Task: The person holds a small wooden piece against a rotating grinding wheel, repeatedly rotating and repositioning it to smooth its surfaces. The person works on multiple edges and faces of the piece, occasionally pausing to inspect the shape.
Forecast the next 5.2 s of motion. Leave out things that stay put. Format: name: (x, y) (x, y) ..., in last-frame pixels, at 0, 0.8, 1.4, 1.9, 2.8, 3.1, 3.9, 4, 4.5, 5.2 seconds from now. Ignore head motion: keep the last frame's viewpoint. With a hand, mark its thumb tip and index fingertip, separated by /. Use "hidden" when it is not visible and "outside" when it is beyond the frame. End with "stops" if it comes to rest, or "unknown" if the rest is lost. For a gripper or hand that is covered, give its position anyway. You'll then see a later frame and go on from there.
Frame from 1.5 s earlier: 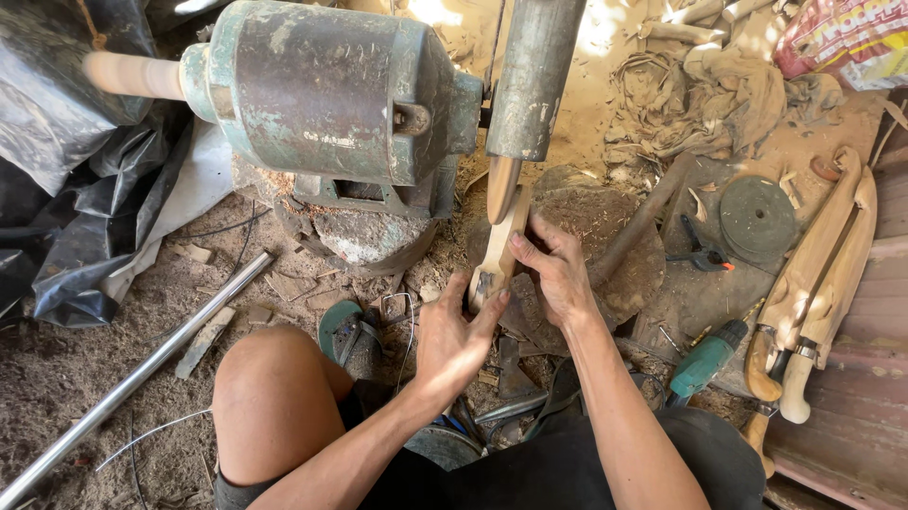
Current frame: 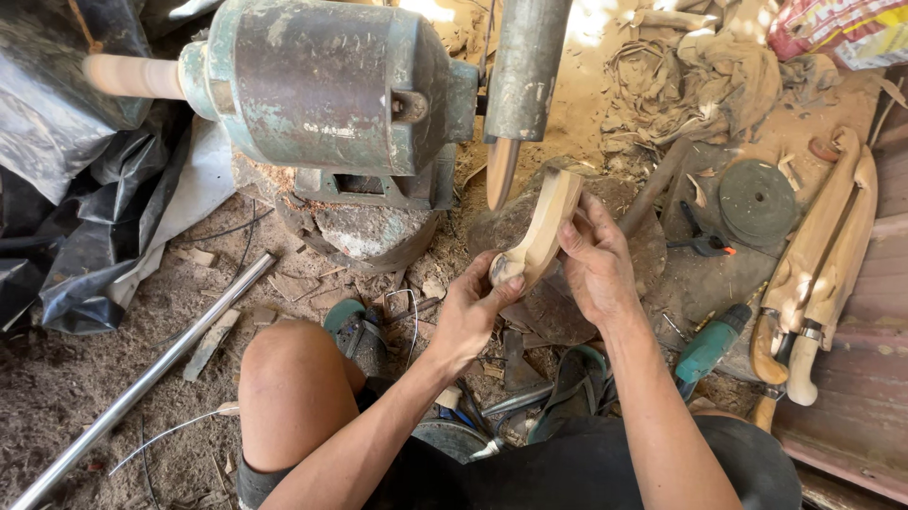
curved pale wooden handle piece: (542, 234) (531, 199) (531, 199) (527, 202) (517, 212) (507, 221) (518, 261) (524, 258) (530, 252) (527, 238)
left hand: (521, 280)/(517, 256) (504, 243)/(489, 220) (503, 232)/(500, 219) (500, 231)/(498, 219) (487, 238)/(485, 225) (483, 249)/(473, 233) (497, 310)/(481, 279) (511, 306)/(492, 268) (489, 277)/(513, 262) (537, 306)/(504, 260)
right hand: (566, 225)/(564, 185) (549, 200)/(555, 155) (547, 192)/(544, 157) (545, 191)/(545, 156) (529, 202)/(526, 175) (522, 217)/(519, 189) (540, 257)/(531, 228) (540, 258)/(539, 217) (559, 241)/(552, 208) (544, 237)/(557, 178)

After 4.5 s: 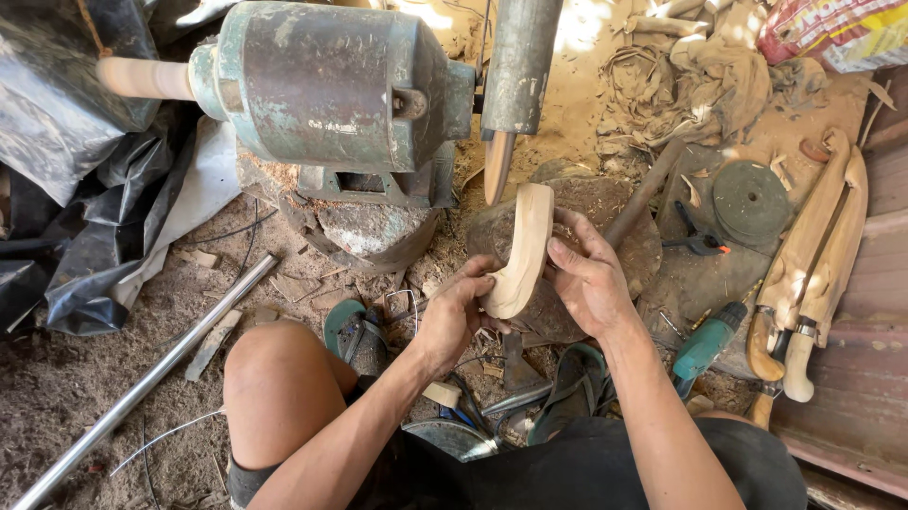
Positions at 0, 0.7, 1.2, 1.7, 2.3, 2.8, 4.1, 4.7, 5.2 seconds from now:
curved pale wooden handle piece: (526, 254) (523, 240) (513, 234) (514, 217) (520, 206) (522, 199) (550, 264) (517, 238) (513, 219)
left hand: (486, 279)/(509, 264) (533, 306)/(500, 262) (533, 294)/(520, 259) (537, 279)/(521, 244) (537, 242)/(524, 220) (535, 231)/(521, 211) (558, 338)/(525, 282) (544, 310)/(511, 261) (538, 263)/(516, 228)
right hand: (555, 242)/(548, 210) (539, 238)/(552, 181) (520, 224)/(522, 174) (522, 194)/(524, 155) (529, 159)/(529, 142) (533, 154)/(532, 130) (566, 273)/(570, 194) (521, 231)/(526, 167) (520, 181)/(519, 147)

